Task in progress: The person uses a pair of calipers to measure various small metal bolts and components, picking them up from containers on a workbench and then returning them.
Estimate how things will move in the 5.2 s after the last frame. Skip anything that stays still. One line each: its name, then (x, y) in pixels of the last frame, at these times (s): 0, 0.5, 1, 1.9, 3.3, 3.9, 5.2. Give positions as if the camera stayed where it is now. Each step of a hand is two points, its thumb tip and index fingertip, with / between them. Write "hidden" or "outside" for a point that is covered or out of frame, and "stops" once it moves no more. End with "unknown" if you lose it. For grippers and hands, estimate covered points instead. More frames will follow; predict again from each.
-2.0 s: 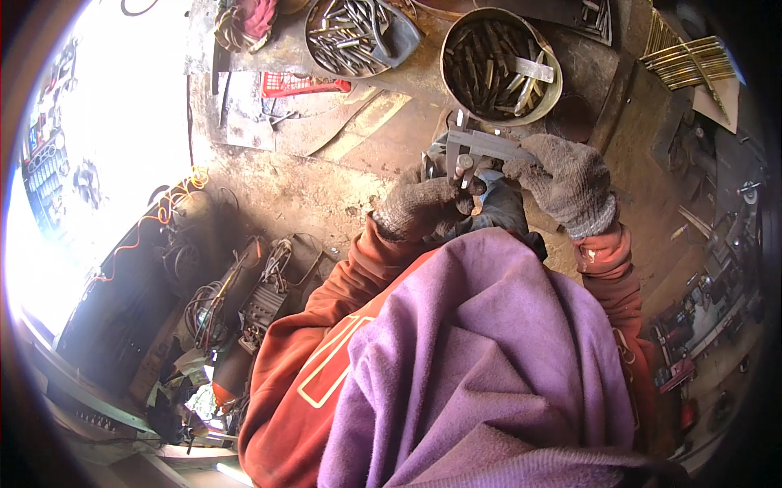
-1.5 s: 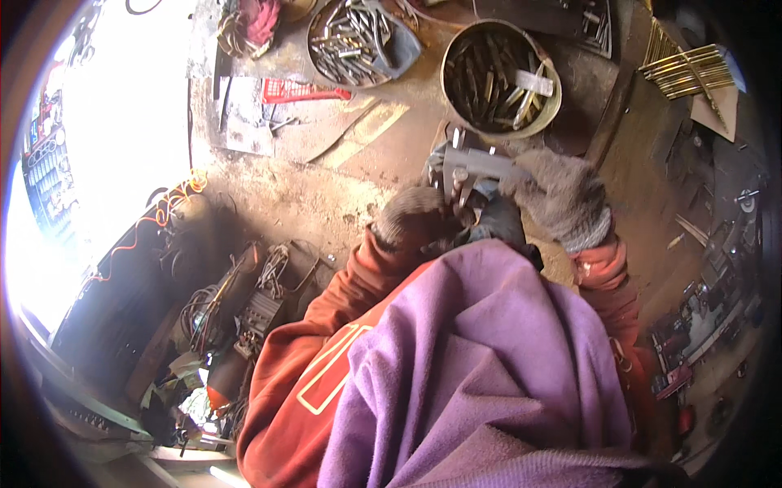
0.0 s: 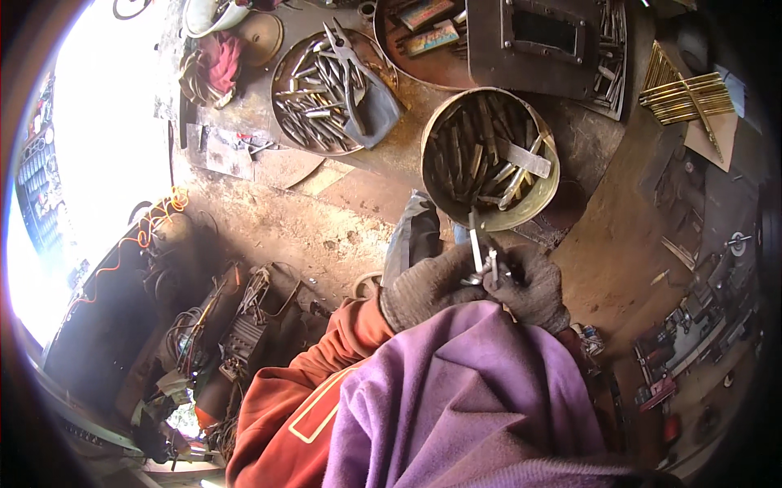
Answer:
steel vernier caliper: (481, 248) (547, 237) (614, 237) (647, 253) (585, 219) (592, 145) (582, 195)
short hex bolt: (492, 264) (517, 260) (562, 245) (598, 248) (547, 234) (568, 145) (555, 151)
long bolt with nut: hidden hidden hidden (511, 190) (577, 144) stops
steel drill bit: (470, 279) (468, 241) hidden hidden (530, 226) (453, 218) hidden
left hand: (482, 276)/(488, 245) (478, 257)/(476, 220) (458, 121)/(440, 109) (520, 217)/(529, 192) (550, 252)/(545, 237) (467, 230)/(462, 214) (487, 189)/(478, 177)
right hand: (488, 277)/(495, 256) (523, 258)/(520, 255) (579, 255)/(578, 254) (606, 271)/(609, 248) (562, 250)/(568, 225) (578, 160)/(581, 154) (569, 218)/(571, 211)

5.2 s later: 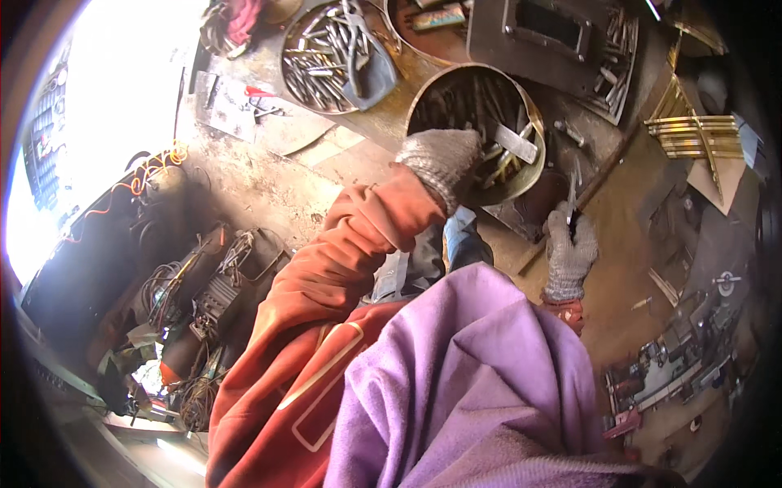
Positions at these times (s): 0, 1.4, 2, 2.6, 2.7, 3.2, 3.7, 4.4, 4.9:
steel vernier caliper: (572, 195) (580, 150) (576, 192) (592, 186) (588, 186) (582, 195) (580, 192) (578, 194) (581, 182)
left hand: (475, 169)/(469, 157) (336, 104)/(331, 100) (506, 175)/(503, 151) (453, 188)/(438, 180) (456, 183)/(443, 172) (492, 166)/(488, 149) (479, 163)/(492, 136) (474, 163)/(496, 135) (477, 159)/(479, 147)
right hand: (555, 215)/(558, 210) (560, 180)/(570, 162) (557, 209)/(561, 206) (574, 209)/(576, 205) (571, 209)/(573, 205) (566, 213)/(572, 205) (559, 215)/(564, 207) (556, 220)/(562, 211) (559, 211)/(564, 203)

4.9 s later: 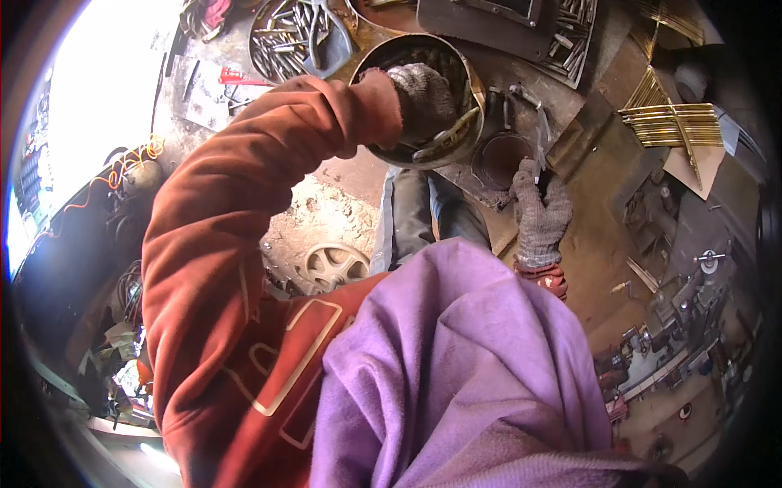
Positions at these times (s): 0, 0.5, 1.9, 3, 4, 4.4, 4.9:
steel vernier caliper: (541, 144) (508, 121) (434, 145) (428, 145) (561, 122) (581, 167) (589, 175)
short hex bolt: (507, 112) (507, 112) (507, 112) (507, 112) (507, 112) (507, 112) (509, 135)
steel threading tap: hidden (456, 116) (388, 154) (385, 159) (362, 116) (449, 116) (472, 130)
left hand: (431, 123)/(435, 114) (454, 158)/(454, 134) (402, 174)/(420, 159) (400, 172)/(417, 164) (375, 136)/(384, 114) (446, 131)/(444, 120) (518, 134)/(513, 114)
right hand: (520, 174)/(526, 167) (485, 159)/(486, 140) (480, 184)/(489, 137) (472, 179)/(482, 140) (560, 157)/(577, 153) (573, 193)/(585, 183) (578, 204)/(590, 191)

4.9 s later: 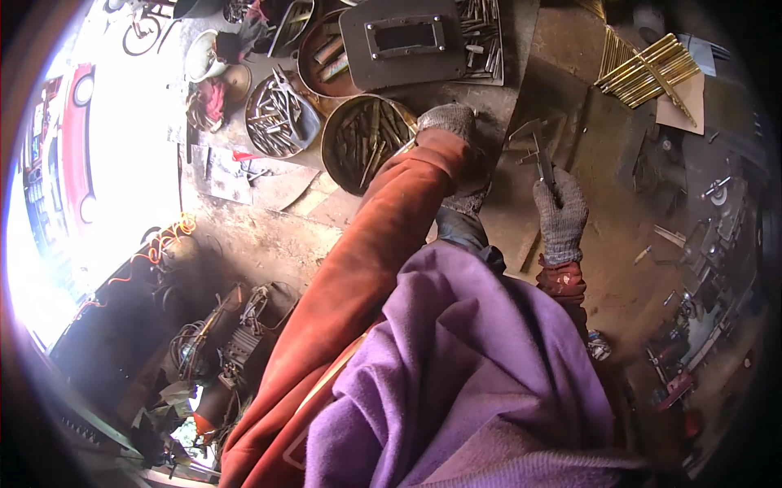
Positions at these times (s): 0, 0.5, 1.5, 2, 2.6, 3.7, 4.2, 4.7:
steel vernier caliper: (541, 156) (483, 140) (466, 208) (488, 190) (512, 169) (469, 158) (466, 169) (443, 182)
short hex bolt: (445, 151) (441, 179) (441, 223) (465, 197) hidden hidden hidden hidden
shiny hex bolt: (432, 124) (432, 124) (432, 124) (432, 124) hidden (414, 214) (427, 208) (416, 209)
steel threading tap: (409, 159) (425, 167) (415, 217) (433, 191) hidden (387, 178) (399, 191) (396, 198)
left hand: (471, 145)/(464, 129) (430, 194)/(435, 186) (430, 243)/(437, 230) (447, 211)/(450, 206) (439, 129)/(439, 114) (406, 206)/(428, 184) (421, 230)/(437, 194) (414, 220)/(427, 201)
right hand: (538, 185)/(549, 169) (507, 177)/(510, 154) (482, 231)/(499, 220) (498, 215)/(510, 209) (514, 197)/(517, 195) (490, 213)/(510, 180) (489, 208)/(512, 187) (475, 211)/(492, 191)

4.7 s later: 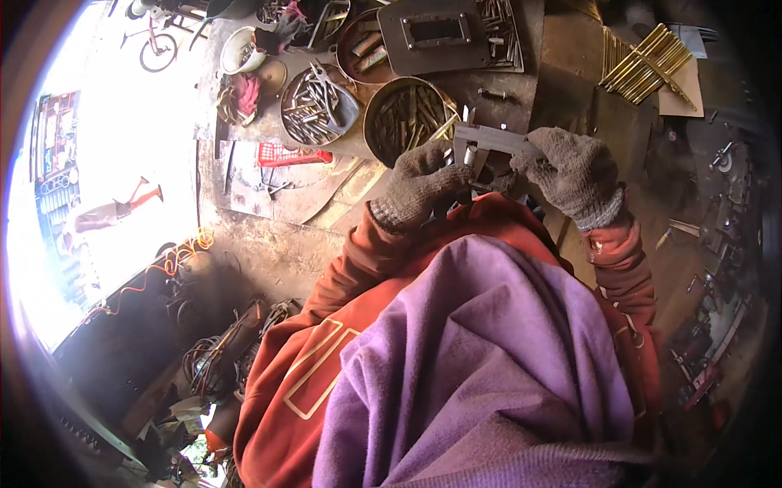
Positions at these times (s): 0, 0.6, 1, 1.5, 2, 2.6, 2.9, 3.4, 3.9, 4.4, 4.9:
steel vernier caliper: (489, 139) (483, 146) (479, 146) (552, 123) (497, 183) (549, 130) (566, 116) (582, 96) (558, 21) outside (444, 18)
long bolt with nut: (494, 95) (494, 95) (494, 95) (494, 95) (494, 95) (494, 95) (506, 100) (528, 110) (486, 95) (427, 71) hidden
shiny hex bolt: (470, 156) (465, 165) (462, 164) (478, 181) (486, 185) (528, 153) (543, 136) (552, 111) (500, 49) (442, 22) (406, 45)
steel threading tap: (447, 155) (444, 163) (442, 162) (462, 182) (463, 166) (464, 151) hidden hidden hidden hidden hidden
left hand: (467, 172)/(474, 160) (463, 175)/(463, 175) (461, 176)/(464, 171) (487, 195)/(490, 187) (500, 179)/(502, 181) (477, 165)/(477, 151) (489, 115)/(486, 107) (506, 120)/(511, 107) (463, 104)/(473, 90) (408, 82)/(417, 70) (383, 83)/(392, 68)
right hand: (521, 163)/(533, 145) (515, 168)/(525, 148) (511, 167)/(522, 146) (550, 146)/(555, 138) (515, 202)/(517, 186) (540, 163)/(539, 155) (553, 150)/(550, 147) (563, 123)/(554, 123) (522, 65)/(521, 61) (454, 35)/(471, 33) (426, 54)/(436, 49)

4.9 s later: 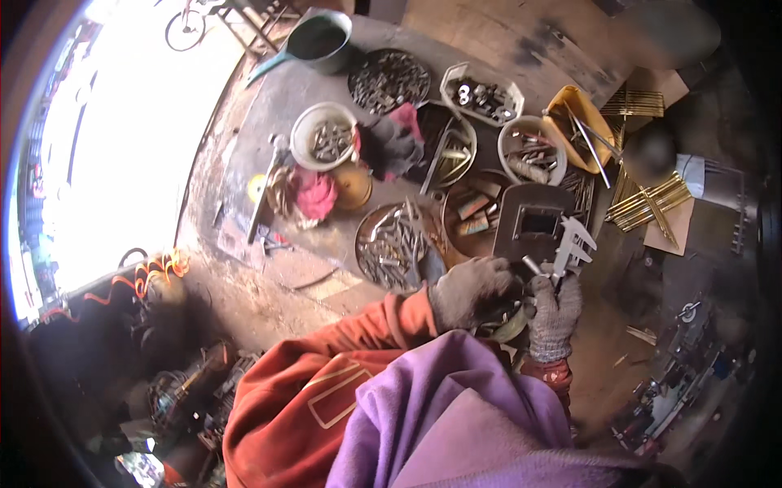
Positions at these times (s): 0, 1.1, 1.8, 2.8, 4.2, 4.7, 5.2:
steel vernier caliper: (567, 248) (567, 200) (558, 171) (551, 166) (537, 153) stops
long bolt with nut: hidden (532, 231) (523, 205) (522, 203) (510, 195) (506, 193) (506, 201)
shiny hex bolt: (534, 267) (536, 219) (525, 189) (524, 187) (514, 178) (508, 174) (506, 178)
small steel nut: hidden hidden (511, 166) (510, 166) hidden hidden (495, 158)
left hand: (509, 304)/(518, 289) (470, 106)/(461, 104) (512, 177)/(506, 177) (511, 173)/(512, 175) (494, 162)/(502, 158) (491, 162)/(492, 151) (494, 166)/(499, 152)
right hand: (542, 279)/(547, 270) (547, 224)/(545, 214) (534, 193)/(537, 184) (531, 190)/(531, 186) (521, 182)/(521, 177) (519, 174)/(517, 172) (519, 179)/(514, 180)

